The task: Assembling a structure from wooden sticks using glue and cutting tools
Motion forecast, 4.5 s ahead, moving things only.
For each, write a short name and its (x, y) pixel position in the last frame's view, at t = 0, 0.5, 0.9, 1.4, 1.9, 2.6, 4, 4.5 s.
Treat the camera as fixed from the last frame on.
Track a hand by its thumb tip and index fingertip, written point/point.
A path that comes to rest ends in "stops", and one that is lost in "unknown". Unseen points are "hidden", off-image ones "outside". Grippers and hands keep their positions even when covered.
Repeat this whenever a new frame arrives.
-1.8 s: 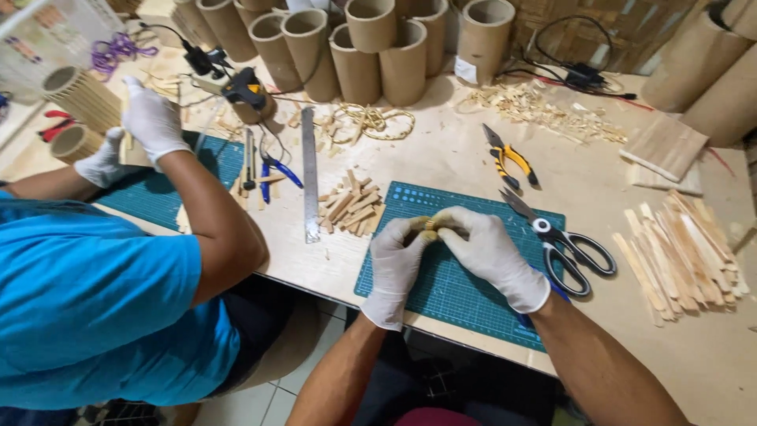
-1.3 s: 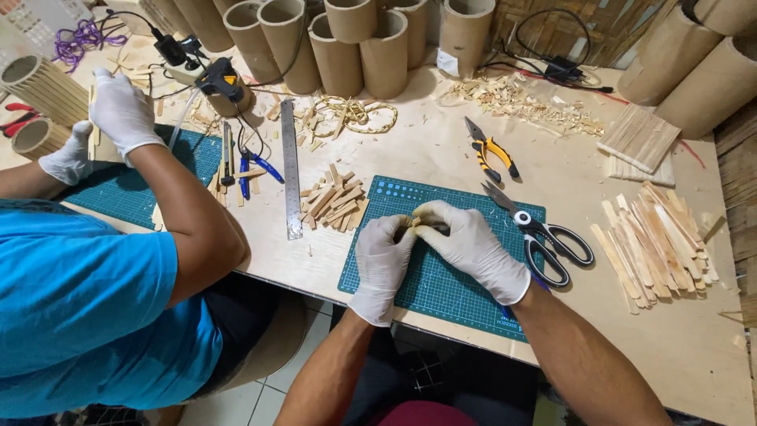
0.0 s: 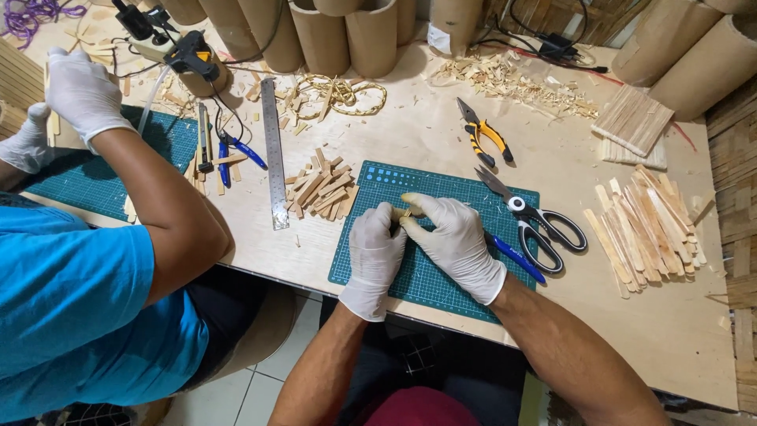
black and white scissors: (529, 214) (529, 214) (529, 214) (529, 214) (529, 214) (532, 220) (470, 270) (466, 273)
short wooden stick piece: (401, 214) (401, 215) (405, 215) (412, 217) (403, 208) (409, 216) (400, 230) (402, 230)
left hand: (403, 222)/(398, 223) (401, 223)/(398, 223) (414, 224)/(405, 220) (414, 222)/(427, 217) (401, 210)/(413, 219) (410, 218)/(420, 219) (405, 232)/(418, 247) (408, 236)/(422, 239)
right hand: (405, 216)/(404, 196) (405, 218)/(405, 195) (411, 216)/(407, 205) (414, 218)/(413, 208) (528, 233)/(537, 230) (532, 247)/(561, 241) (468, 301)/(484, 263) (472, 304)/(483, 268)

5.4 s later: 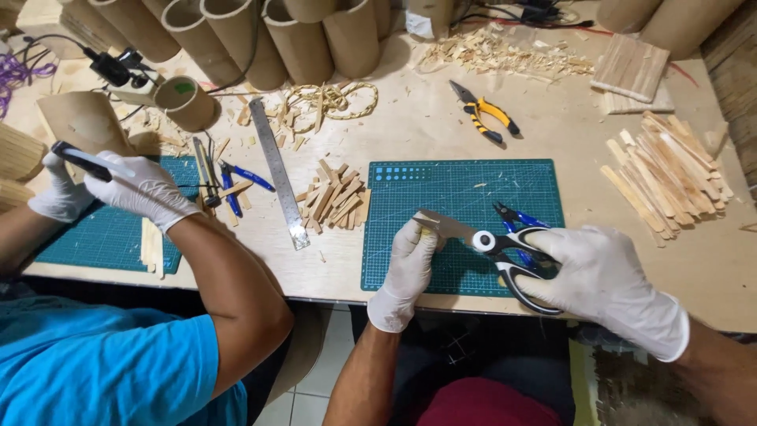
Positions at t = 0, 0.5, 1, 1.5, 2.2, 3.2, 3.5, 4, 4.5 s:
black and white scissors: (498, 247) (490, 248) (489, 247) (490, 242) (559, 195) stops
short wooden stick piece: (426, 221) (432, 228) (432, 223) (446, 229) (438, 219) (446, 216) (453, 225) hidden hidden
left hand: (433, 226)/(441, 238) (442, 229)/(448, 250) (438, 224)/(442, 248) (444, 228)/(452, 240) (426, 207)/(440, 212) (450, 207)/(455, 198) (463, 223)/(460, 206) (358, 209)/(359, 205) (341, 214)/(338, 219)
right hand: (511, 271)/(520, 242) (497, 286)/(517, 253) (496, 284)/(518, 253) (502, 272)/(522, 255) (486, 228)/(488, 192) (444, 248)/(439, 200) (445, 259)/(442, 203) (453, 214)/(463, 162) (686, 130)/(692, 104)

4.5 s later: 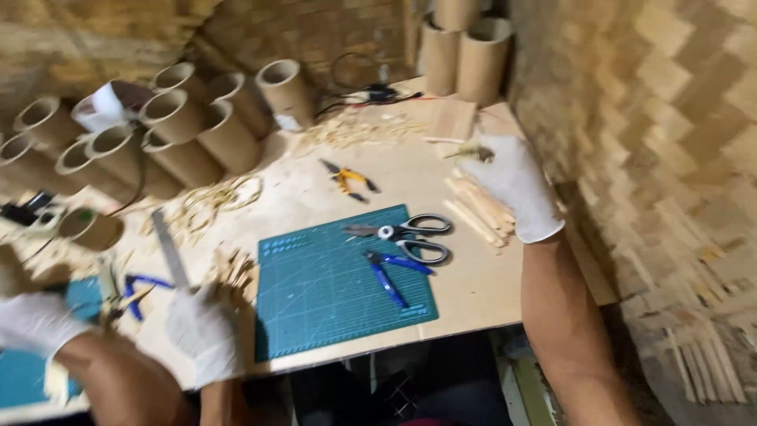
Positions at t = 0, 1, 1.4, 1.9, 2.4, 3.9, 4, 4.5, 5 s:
short wooden stick piece: hidden (295, 244) (304, 247) (315, 250) (324, 252) (323, 248) (322, 248) (323, 251) hidden
long wooden craft stick: hidden hidden hidden (350, 195) (329, 220) (316, 237) stops
left hand: (232, 292)/(232, 298) (297, 233)/(291, 231) (307, 246)/(301, 237) (318, 253)/(310, 245) (328, 248)/(318, 240) (327, 250)/(322, 240) (325, 251)/(318, 239) (329, 249)/(322, 242) (327, 248)/(320, 245)
right hand: (459, 165)/(458, 147) (497, 182)/(497, 185) (475, 201)/(481, 197) (352, 213)/(351, 203) (332, 235)/(329, 225) (325, 252)/(325, 243) stops

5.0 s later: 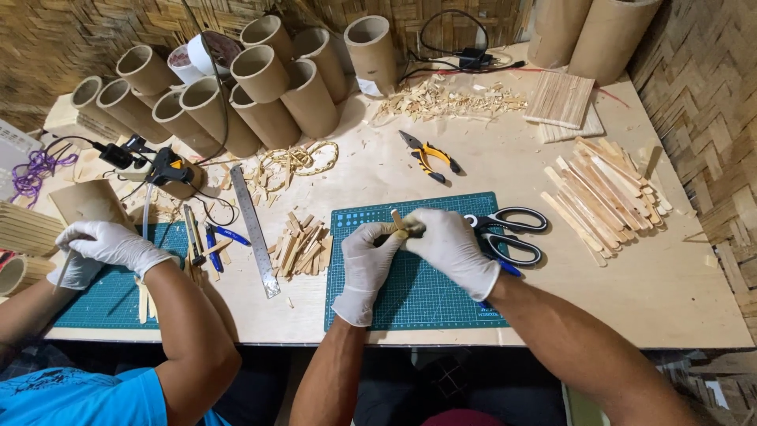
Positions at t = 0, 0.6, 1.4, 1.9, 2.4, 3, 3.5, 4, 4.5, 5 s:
black and white scissors: (490, 227) (490, 227) (490, 227) (490, 227) (490, 227) (490, 227) (480, 225) (479, 205) (478, 302) (452, 296)
short wooden stick piece: hidden hidden hidden hidden hidden (393, 226) (386, 226) (380, 238) (384, 278) (383, 278)
long wooden craft stick: (399, 221) (399, 220) (400, 223) (418, 207) (415, 209) (386, 204) (380, 206) (369, 219) (379, 252) (383, 254)
left hand: (405, 232)/(398, 227) (404, 233)/(396, 224) (406, 234)/(406, 233) (418, 238)/(409, 213) (416, 230)/(425, 226) (386, 223)/(397, 230) (377, 224)/(390, 229) (371, 237)/(384, 243) (378, 275)/(390, 285) (382, 273)/(387, 280)
right hand: (402, 242)/(400, 224) (404, 224)/(397, 216) (398, 236)/(395, 221) (416, 217)/(417, 211) (407, 225)/(409, 220) (442, 192)/(439, 179) (501, 243)/(512, 229) (503, 237)/(506, 222) (488, 334)/(492, 314) (458, 328)/(468, 311)

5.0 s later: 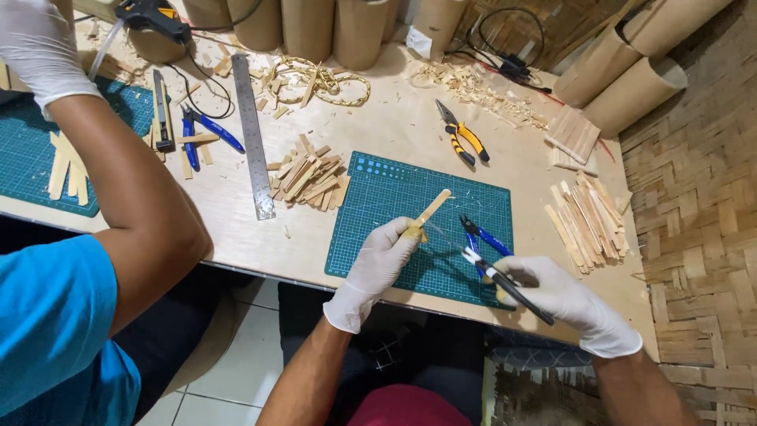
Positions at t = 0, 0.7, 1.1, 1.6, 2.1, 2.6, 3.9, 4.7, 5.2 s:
black and white scissors: (487, 270) (507, 180) (450, 159) (483, 163) (505, 230) (499, 200) (512, 221) stops
short wooden stick piece: (421, 234) hidden hidden hidden hidden (410, 208) hidden hidden hidden
long wooden craft stick: (431, 211) (408, 199) (410, 202) (399, 197) (366, 202) (395, 184) (408, 206) (421, 216) (418, 212)
left hand: (420, 229)/(427, 237) (398, 215)/(412, 233) (404, 216)/(411, 236) (398, 216)/(408, 230) (364, 202)/(380, 209) (401, 194)/(412, 205) (414, 220)/(418, 216) (417, 225)/(416, 224) (414, 224)/(412, 227)
right hand: (491, 300)/(485, 288) (455, 219)/(465, 194) (410, 185)/(425, 173) (444, 200)/(451, 187) (484, 267)/(486, 254) (496, 234)/(503, 211) (411, 230)/(414, 224) (435, 230)/(431, 213) (422, 219)/(418, 213)

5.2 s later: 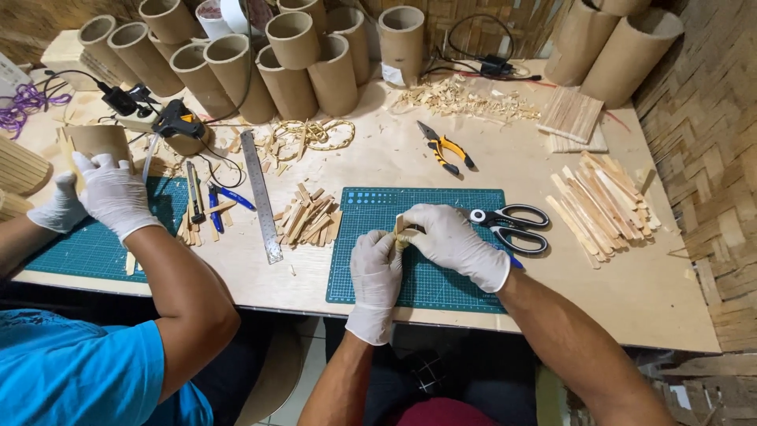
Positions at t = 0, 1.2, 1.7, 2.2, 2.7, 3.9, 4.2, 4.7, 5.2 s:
black and white scissors: (493, 220) (494, 218) (500, 213) (478, 325) (462, 314) (459, 291) (457, 290) (455, 286) (450, 294)
short wooden stick piece: hidden hidden hidden (398, 268) (416, 278) (426, 277) stops
long wooden craft stick: (399, 230) (405, 215) (398, 213) (406, 241) (430, 252) (437, 250) (438, 252) (440, 254) (440, 258)
left hand: (400, 241)/(399, 244) (399, 234)/(409, 239) (396, 232)/(405, 238) (392, 263)/(398, 279) (412, 271)/(417, 289) (426, 273)/(427, 281) (427, 272)/(425, 276) (431, 274)/(429, 282) (427, 278)/(426, 285)
right hand: (400, 235)/(395, 230) (509, 242)/(518, 224) (530, 251)/(517, 244) (502, 372)/(471, 355) (464, 351)/(458, 345) (451, 306)/(471, 328) (450, 305)/(468, 327) (443, 299)/(462, 324) (441, 306)/(463, 332)

